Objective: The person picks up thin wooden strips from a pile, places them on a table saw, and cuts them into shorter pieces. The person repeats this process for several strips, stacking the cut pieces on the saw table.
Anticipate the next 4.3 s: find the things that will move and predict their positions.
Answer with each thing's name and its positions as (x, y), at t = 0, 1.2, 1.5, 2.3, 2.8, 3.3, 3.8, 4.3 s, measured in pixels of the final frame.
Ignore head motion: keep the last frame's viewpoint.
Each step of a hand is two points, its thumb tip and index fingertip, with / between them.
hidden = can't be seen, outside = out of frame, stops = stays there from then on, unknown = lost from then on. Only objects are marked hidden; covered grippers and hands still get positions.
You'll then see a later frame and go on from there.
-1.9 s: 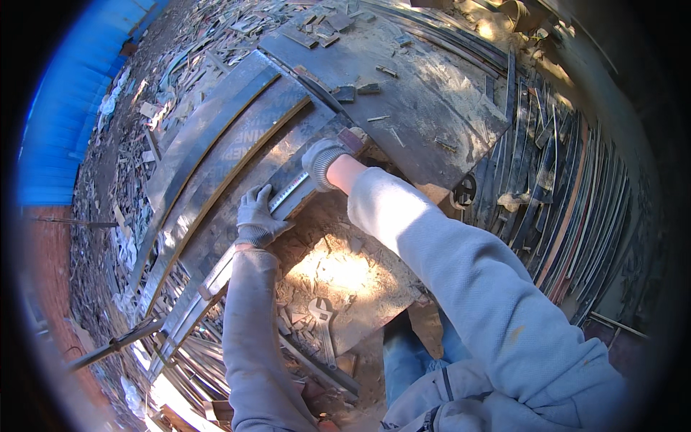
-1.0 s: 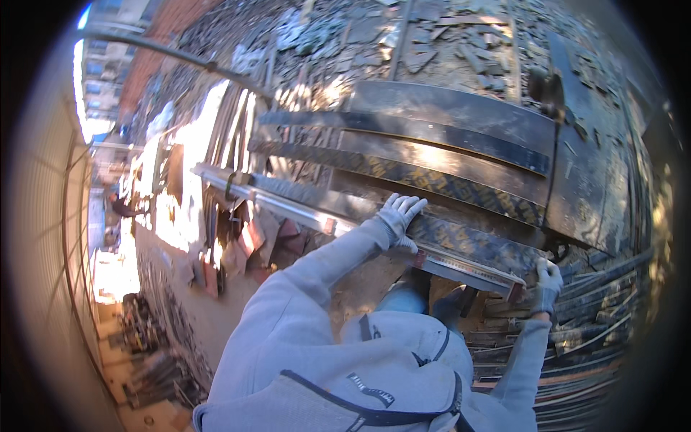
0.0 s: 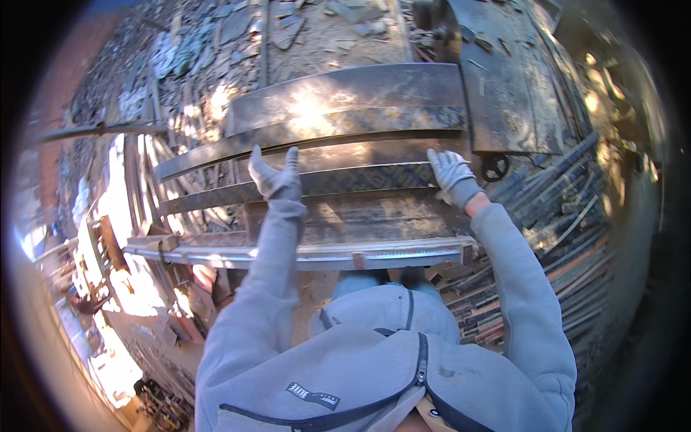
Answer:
plywood strip with yellow lettering and red logo: (318, 181) (431, 157) (379, 226) (327, 226) (331, 231) (347, 232) (354, 233) (349, 206)
sliding saw table with ruler fence: (351, 157) (351, 157) (351, 157) (351, 157) (351, 157) (351, 157) (351, 157) (355, 140)
left hand: (298, 151)/(255, 148) (397, 187)/(371, 176) (364, 226)/(343, 216) (299, 222)/(287, 216) (326, 237)/(319, 218) (349, 249)/(343, 213) (395, 268)/(407, 220) (395, 247)/(405, 198)

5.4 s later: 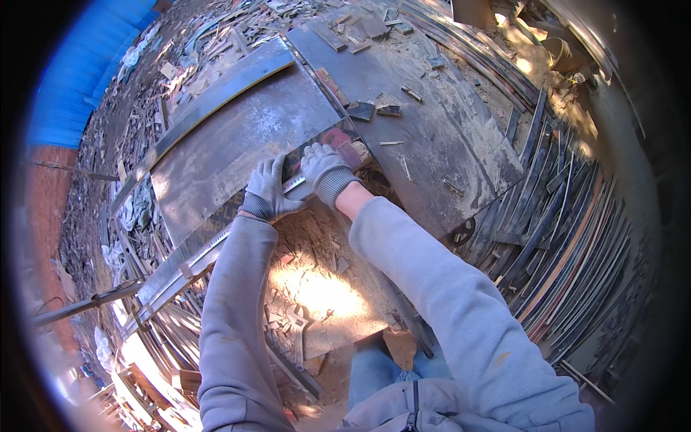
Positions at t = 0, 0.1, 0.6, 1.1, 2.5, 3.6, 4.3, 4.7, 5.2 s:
plywood strip with yellow lettering and red logo: (243, 205) (244, 218) (288, 328) (345, 378) (329, 328) (327, 342) (333, 357) (350, 350) (353, 349)
plywood strip with yellow lettering: (194, 111) (194, 111) (194, 111) (194, 111) (321, 327) (317, 331) (327, 345) (344, 348) (349, 340)
dark plywood strip: (200, 119) (200, 119) (200, 119) (200, 119) (321, 331) (320, 346) (330, 358) (346, 355) (350, 345)
sliding saw table with ruler fence: (238, 151) (233, 160) (285, 250) (339, 330) stops
left hand: (305, 205)/(284, 151) (312, 216)/(291, 165) (383, 322)/(363, 274) (334, 389)/(321, 367) (319, 341)/(309, 309) (296, 352)/(237, 353) (314, 358)/(292, 336) (334, 363)/(324, 340) (341, 352)/(329, 330)
right hand: (309, 171)/(306, 155) (323, 188)/(316, 167) (430, 245)/(448, 229) (454, 299)/(459, 300) (462, 263)/(474, 247) (476, 289)/(480, 275) (474, 280)/(468, 266) (499, 272)/(493, 261) (457, 317)/(464, 280)

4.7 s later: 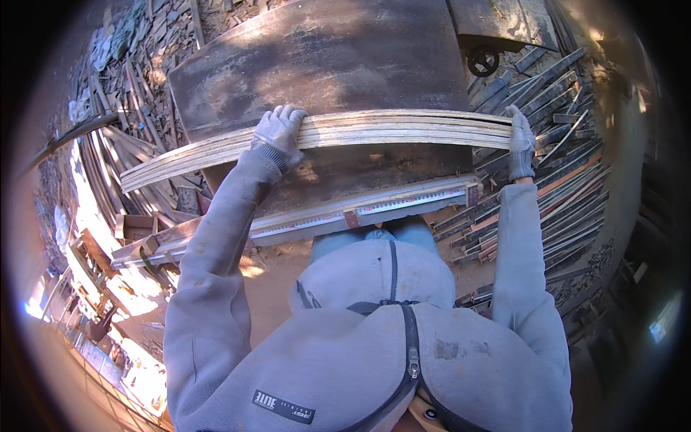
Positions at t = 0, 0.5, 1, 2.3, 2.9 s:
plywood strip with yellow lettering and red logo: (329, 138) (340, 122) (324, 174) (251, 166) (238, 151)
plywood strip with yellow lettering: (329, 117) (342, 102) hidden hidden hidden
dark plywood strip: (329, 127) (342, 105) (327, 122) stops
left hand: (304, 152)/(302, 114) (322, 126)/(318, 89) (288, 172)/(327, 150) (235, 157)/(273, 143) (230, 153)/(259, 120)
right hand: (516, 114)/(510, 105) (469, 131)/(490, 87) (482, 227)/(470, 179) (438, 259)/(423, 207) (456, 219)/(463, 166)

